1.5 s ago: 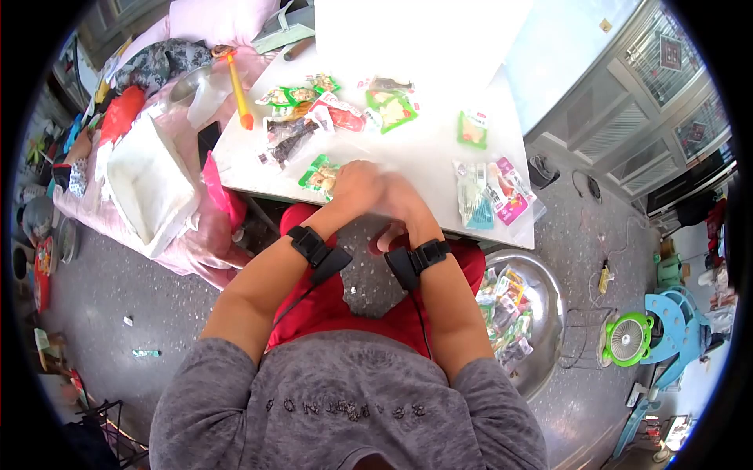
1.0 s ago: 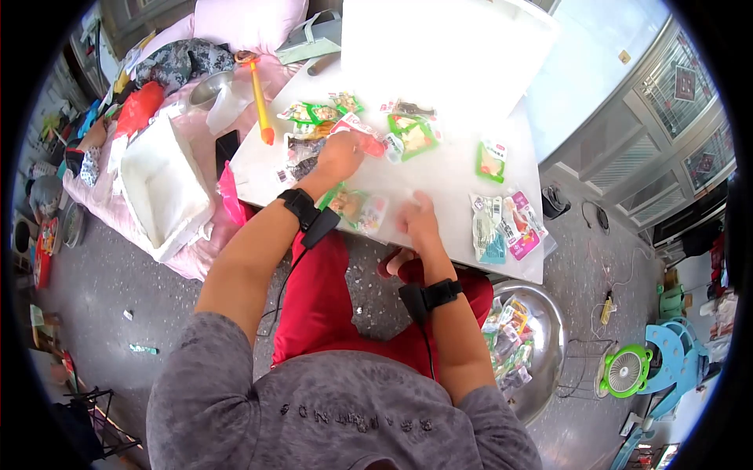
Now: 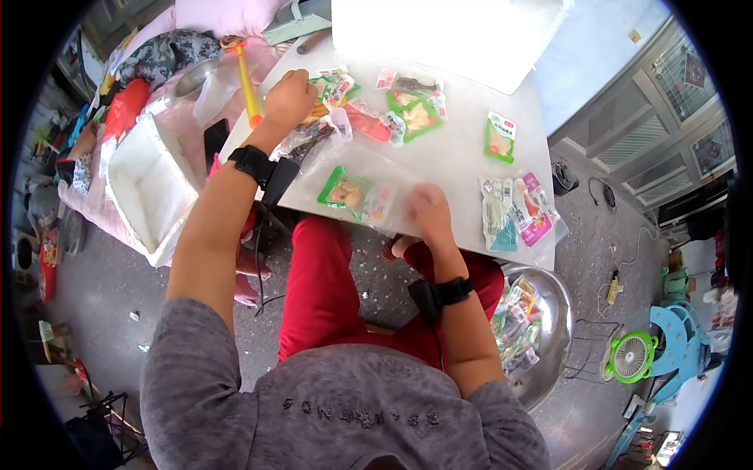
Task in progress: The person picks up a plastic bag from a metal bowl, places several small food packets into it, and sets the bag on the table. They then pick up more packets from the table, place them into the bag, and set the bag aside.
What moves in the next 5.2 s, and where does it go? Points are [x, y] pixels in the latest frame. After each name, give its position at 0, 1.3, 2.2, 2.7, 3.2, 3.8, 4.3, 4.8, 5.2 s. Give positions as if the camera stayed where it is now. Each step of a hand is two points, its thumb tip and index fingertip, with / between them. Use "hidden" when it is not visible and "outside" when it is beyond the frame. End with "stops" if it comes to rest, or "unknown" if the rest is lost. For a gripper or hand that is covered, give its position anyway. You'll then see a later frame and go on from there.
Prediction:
clear plastic zip bag: [365, 192] [373, 199] [369, 191] [365, 186] [369, 187] [376, 188] [381, 187] [380, 186] [389, 195]
green snack packet: [329, 89] [429, 253] [455, 218] [449, 222] [437, 213] [413, 196] [391, 190] [383, 179] [384, 171]
left hand: [308, 84]/[301, 85] [410, 237]/[418, 225] [411, 217]/[399, 199] [395, 207]/[389, 202] [402, 208]/[397, 204] [411, 215]/[410, 208] [415, 219]/[416, 211] [414, 222]/[414, 207] [335, 120]/[335, 110]
right hand: [415, 195]/[415, 188] [446, 239]/[438, 229] [467, 219]/[468, 212] [461, 223]/[461, 215] [445, 209]/[446, 201] [427, 199]/[423, 195] [420, 196]/[411, 191] [431, 207]/[429, 199] [443, 210]/[444, 204]

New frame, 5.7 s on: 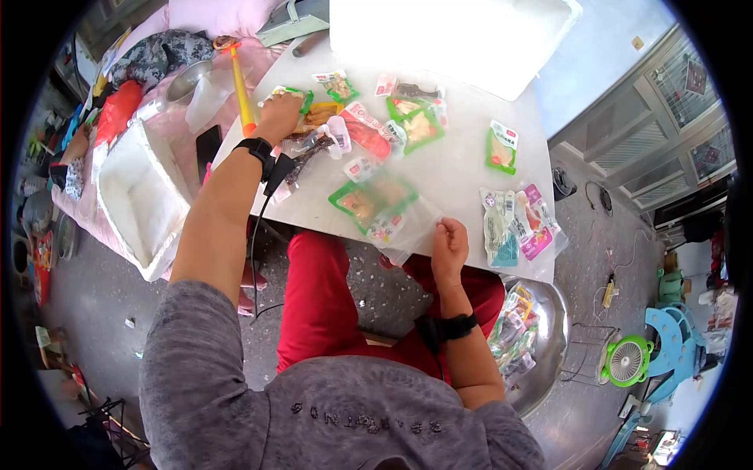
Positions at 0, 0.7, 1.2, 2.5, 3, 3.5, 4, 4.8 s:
clear plastic zip bag: [388, 209] [388, 209] [388, 206] [388, 212] [380, 223] [389, 225] [385, 212] [393, 218]
green snack packet: [382, 187] [384, 184] [383, 184] [383, 188] [388, 197] [395, 210] [393, 195] [393, 203]
green snack packet: [293, 100] [293, 99] [292, 98] [307, 117] [410, 241] [462, 274] [452, 270] [435, 253]
left hand: [290, 110]/[293, 107] [291, 110]/[298, 100] [294, 113]/[298, 89] [295, 123]/[299, 106] [403, 251]/[401, 217] [414, 263]/[415, 243] [402, 242]/[400, 232] [416, 248]/[413, 245]
right hand: [440, 228]/[442, 221] [440, 229]/[443, 221] [439, 229]/[442, 221] [444, 227]/[445, 221] [426, 249]/[424, 237] [478, 278]/[479, 269] [466, 274]/[466, 262] [445, 249]/[445, 241]

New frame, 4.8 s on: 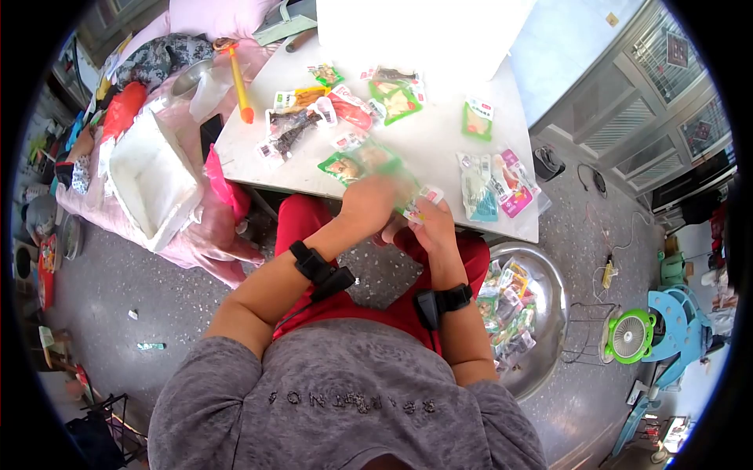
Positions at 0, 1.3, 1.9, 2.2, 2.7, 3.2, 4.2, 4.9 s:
clear plastic zip bag: [368, 167] [358, 160] [369, 165] [365, 164] [382, 178] [358, 228] [555, 347] [522, 364]
green snack packet: [344, 169] [338, 156] [339, 153] [349, 180] [370, 185] hidden hidden hidden
green snack packet: [408, 196] [358, 152] [365, 152] [367, 157] [393, 185] hidden hidden hidden
left hand: [391, 193]/[388, 190] [376, 194]/[373, 191] [352, 201]/[368, 184] [359, 141]/[367, 136] [348, 151]/[358, 149] [373, 205]/[384, 206] [351, 255]/[352, 259] [350, 257]/[349, 255]
right hand: [420, 197]/[419, 190] [370, 177]/[366, 173] [406, 200]/[410, 191] [420, 179]/[443, 151] [423, 177]/[427, 173] [411, 244]/[415, 232] [536, 350]/[534, 354] [507, 371]/[507, 372]

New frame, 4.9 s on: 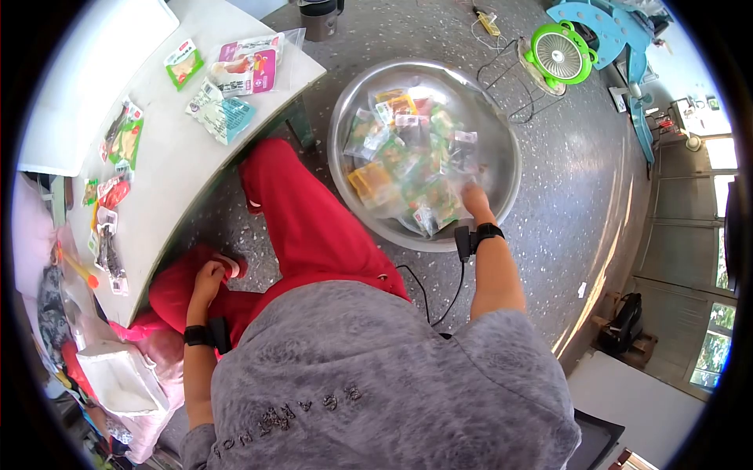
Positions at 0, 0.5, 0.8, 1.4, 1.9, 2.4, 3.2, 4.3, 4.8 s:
clear plastic zip bag: [435, 194] [413, 167] [413, 167] hidden hidden hidden hidden hidden hidden
clear plastic zip bag: hidden hidden hidden hidden hidden hidden [139, 292] [138, 258] [155, 183]
left hand: [221, 269]/[222, 267] [222, 269]/[222, 268] [222, 269]/[223, 269] [152, 301]/[150, 295] [136, 370]/[134, 371] [127, 382]/[130, 382] [140, 263]/[144, 264] [133, 272]/[129, 272] [114, 250]/[100, 245]
right hand: [464, 189]/[465, 189] [492, 197]/[492, 195] [441, 176]/[440, 174] [255, 183]/[250, 178] [250, 187]/[246, 182] [251, 186]/[245, 182] [159, 249]/[161, 247] [150, 223]/[151, 224] [168, 165]/[168, 164]

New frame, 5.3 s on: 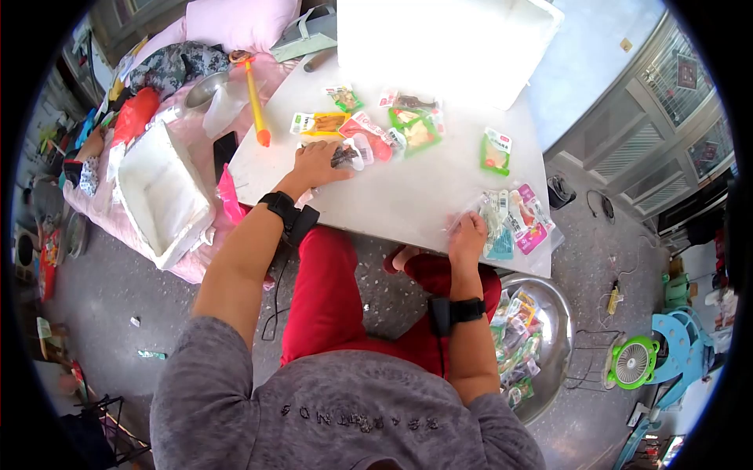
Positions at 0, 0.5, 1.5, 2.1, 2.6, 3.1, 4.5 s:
clear plastic zip bag: [429, 211] [496, 219] [332, 183] [315, 176] [319, 182] [330, 187] [333, 191]
clear packet of dark meat: [335, 157] [398, 185] [397, 188] [388, 189] [397, 204] [419, 223] [351, 194]
clear packet of dark meat: [326, 148] [392, 170] stops
left hand: [349, 176]/[337, 144] [416, 203]/[409, 163] [332, 213]/[332, 204] [339, 198]/[336, 195] [354, 206]/[350, 205] [369, 208]/[363, 210] [367, 217]/[364, 216]
right hand: [465, 215]/[463, 212] [504, 216]/[504, 210] [357, 202]/[357, 200] [419, 186]/[423, 177] [425, 201]/[425, 202] [455, 224]/[454, 227] [379, 215]/[374, 224]

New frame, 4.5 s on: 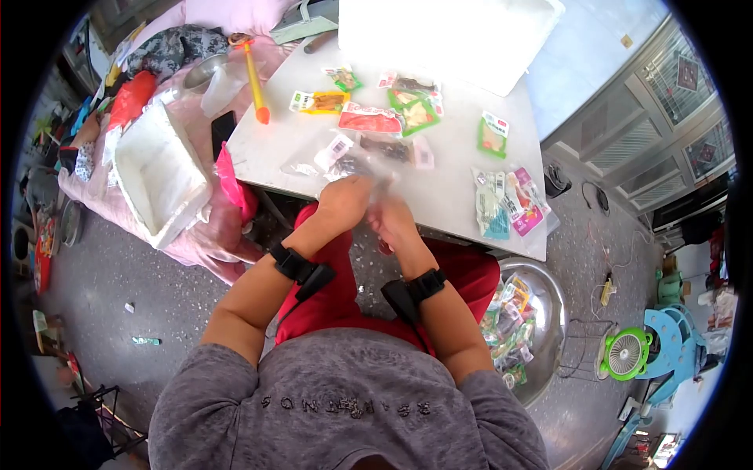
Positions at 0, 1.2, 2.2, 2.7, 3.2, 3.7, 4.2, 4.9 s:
clear plastic zip bag: [332, 164] [324, 157] [337, 163] [346, 164] [340, 165] [331, 166] [347, 185] [347, 185]
clear packet of dark meat: [349, 168] [332, 154] [334, 159] [334, 160] [330, 160] [330, 158] hidden hidden
clear packet of dark meat: [392, 149] [387, 152] [410, 199] [374, 184] [341, 175] [321, 171] hidden hidden
left hand: [365, 191]/[363, 190] [359, 195]/[358, 190] [373, 184]/[368, 182] [381, 191]/[379, 186] [378, 191]/[374, 190] [373, 188]/[370, 185] [378, 112]/[374, 108] [384, 87]/[387, 84]
right hand: [378, 190]/[372, 199] [416, 158]/[421, 155] [438, 208]/[431, 199] [390, 181]/[383, 174] [379, 188]/[373, 192] [370, 185]/[364, 182] [436, 190]/[439, 183] [433, 190]/[438, 182]

